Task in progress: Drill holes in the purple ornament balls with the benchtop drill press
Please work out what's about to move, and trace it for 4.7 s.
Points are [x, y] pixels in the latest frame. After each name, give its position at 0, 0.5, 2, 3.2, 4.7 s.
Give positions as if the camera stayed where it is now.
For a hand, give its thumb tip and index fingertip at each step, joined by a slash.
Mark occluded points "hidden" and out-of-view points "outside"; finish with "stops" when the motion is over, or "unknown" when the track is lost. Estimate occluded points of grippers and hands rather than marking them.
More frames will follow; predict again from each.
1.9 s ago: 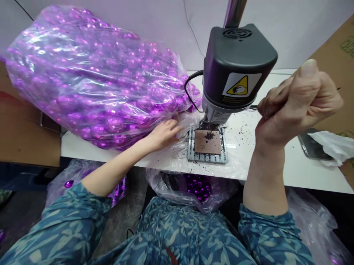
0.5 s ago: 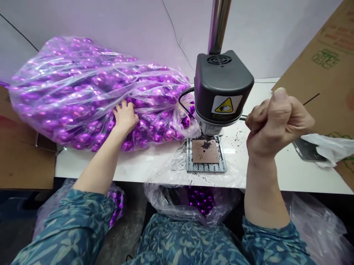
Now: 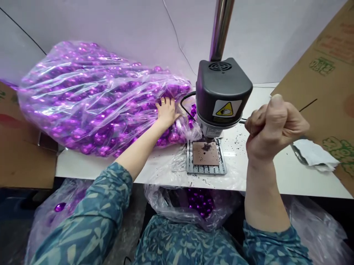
large clear bag of purple balls: [104, 99] [103, 98] [97, 103] [128, 112] [128, 112]
purple ornament ball: hidden hidden hidden [182, 130] [205, 150]
left hand: [179, 113]/[174, 101] [170, 95]/[171, 95] [170, 137]/[177, 137] [184, 131]/[182, 123] [207, 158]/[205, 146]
right hand: [276, 98]/[256, 127] [276, 98]/[257, 129] [278, 99]/[261, 130] [279, 101]/[259, 129] [279, 106]/[263, 130]

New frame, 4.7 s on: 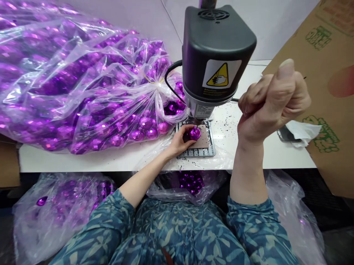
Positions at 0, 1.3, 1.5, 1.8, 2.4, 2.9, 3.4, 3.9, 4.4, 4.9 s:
drill press feed lever: [237, 101] [233, 110] [232, 110] [238, 95] [239, 94] [240, 96] [239, 98] stops
purple ornament ball: [195, 133] [196, 134] [197, 134] [193, 141] hidden hidden hidden hidden hidden hidden
purple ornament ball: hidden hidden hidden hidden hidden [179, 107] [174, 109] [183, 130] [193, 130] [196, 134]
left hand: [197, 141]/[195, 128] [200, 140]/[194, 129] [200, 140]/[195, 129] [199, 149]/[194, 139] [178, 115]/[183, 110] [181, 118]/[185, 113] [174, 104]/[175, 101] [186, 134]/[183, 122] [195, 136]/[193, 122] [199, 140]/[196, 127]
right hand: [292, 65]/[260, 105] [253, 121]/[250, 134] [256, 116]/[248, 132] [286, 34]/[257, 83] [291, 36]/[250, 89] [291, 42]/[251, 91] [290, 49]/[251, 95] [290, 51]/[253, 98] [292, 53]/[256, 97] [289, 58]/[254, 103]

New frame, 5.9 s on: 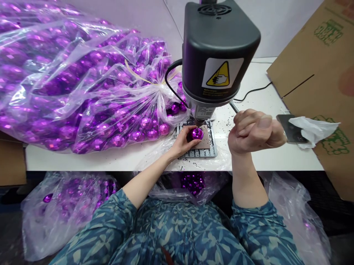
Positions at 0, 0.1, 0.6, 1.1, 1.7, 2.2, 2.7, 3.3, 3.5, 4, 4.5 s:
drill press feed lever: [235, 109] [236, 109] [241, 98] [241, 97] [241, 98] [242, 99] [242, 100] [241, 100] [241, 101] [236, 106] [234, 111]
purple ornament ball: [197, 134] [198, 134] [193, 152] hidden hidden hidden hidden hidden hidden hidden hidden
purple ornament ball: hidden hidden hidden hidden [178, 110] [184, 131] [190, 129] [197, 135] stops
left hand: [200, 140]/[196, 128] [200, 140]/[196, 128] [202, 157]/[194, 145] [178, 112]/[182, 110] [180, 114]/[181, 104] [183, 128]/[181, 123] [192, 132]/[188, 121] [199, 141]/[198, 129] stops
right hand: [263, 120]/[247, 133] [259, 122]/[245, 135] [298, 38]/[256, 91] [299, 45]/[254, 96] [302, 48]/[258, 100] [298, 53]/[257, 101] [298, 58]/[257, 104] [300, 58]/[257, 104] [298, 63]/[256, 108] [273, 107]/[251, 129] [256, 120]/[247, 138]

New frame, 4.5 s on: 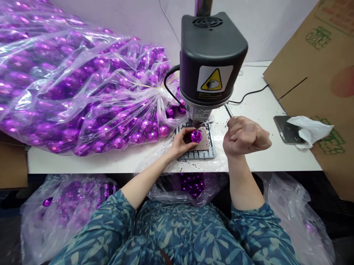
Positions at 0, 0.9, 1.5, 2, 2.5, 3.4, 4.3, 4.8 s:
drill press feed lever: [229, 112] [235, 96] [235, 98] [235, 100] [235, 100] [235, 98] [230, 109] [235, 100]
purple ornament ball: hidden hidden [175, 111] [188, 127] [190, 130] [196, 136] stops
left hand: [200, 144]/[194, 130] [173, 116]/[177, 115] [180, 114]/[178, 107] [186, 125]/[185, 121] [193, 135]/[188, 124] [199, 143]/[195, 129] stops
right hand: [249, 120]/[242, 137] [280, 37]/[249, 87] [281, 45]/[251, 92] [283, 47]/[249, 93] [281, 52]/[252, 97] [277, 42]/[254, 92] [254, 120]/[244, 134] [273, 62]/[249, 104]

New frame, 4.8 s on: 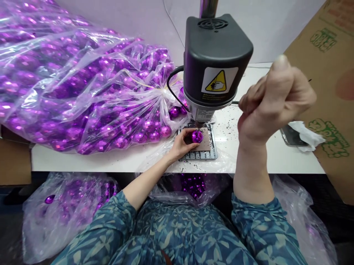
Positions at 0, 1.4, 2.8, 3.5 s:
drill press feed lever: [238, 102] [238, 101] [238, 103] [234, 109]
purple ornament ball: hidden [184, 130] [198, 137] [198, 137]
left hand: [200, 143]/[194, 131] [181, 127]/[186, 127] [199, 144]/[198, 130] [199, 143]/[197, 131]
right hand: [277, 65]/[252, 107] [288, 51]/[250, 97] [286, 54]/[254, 98] [265, 111]/[245, 131]

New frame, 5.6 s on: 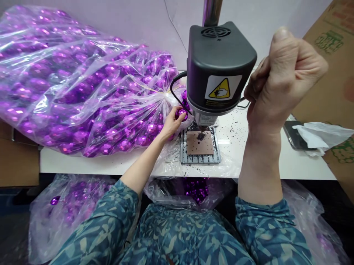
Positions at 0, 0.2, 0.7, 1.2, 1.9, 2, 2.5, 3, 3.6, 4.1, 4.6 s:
drill press feed lever: [243, 99] [243, 100] [243, 102] [243, 104] [244, 104] [244, 105] [243, 105] [238, 115] [235, 120] [242, 103] [243, 104]
purple ornament ball: [182, 113] [184, 128] [187, 138] [188, 137] [198, 137] [198, 138] [201, 140] [201, 140] [201, 141] [198, 183] hidden
left hand: [186, 114]/[185, 110] [180, 120]/[186, 123] [187, 136]/[187, 131] [187, 134]/[186, 129] [200, 144]/[193, 133] [201, 145]/[195, 133] [204, 146]/[198, 134] [204, 147]/[198, 135] [204, 147]/[198, 135] [205, 199]/[200, 180] [175, 123]/[176, 122]
right hand: [295, 5]/[261, 77] [283, 18]/[260, 79] [303, 10]/[262, 79] [312, 27]/[262, 82] [312, 43]/[261, 83] [336, 44]/[262, 82] [296, 42]/[260, 88] [277, 109]/[253, 135] [256, 132]/[245, 145] [305, 38]/[259, 87] [291, 39]/[257, 91]

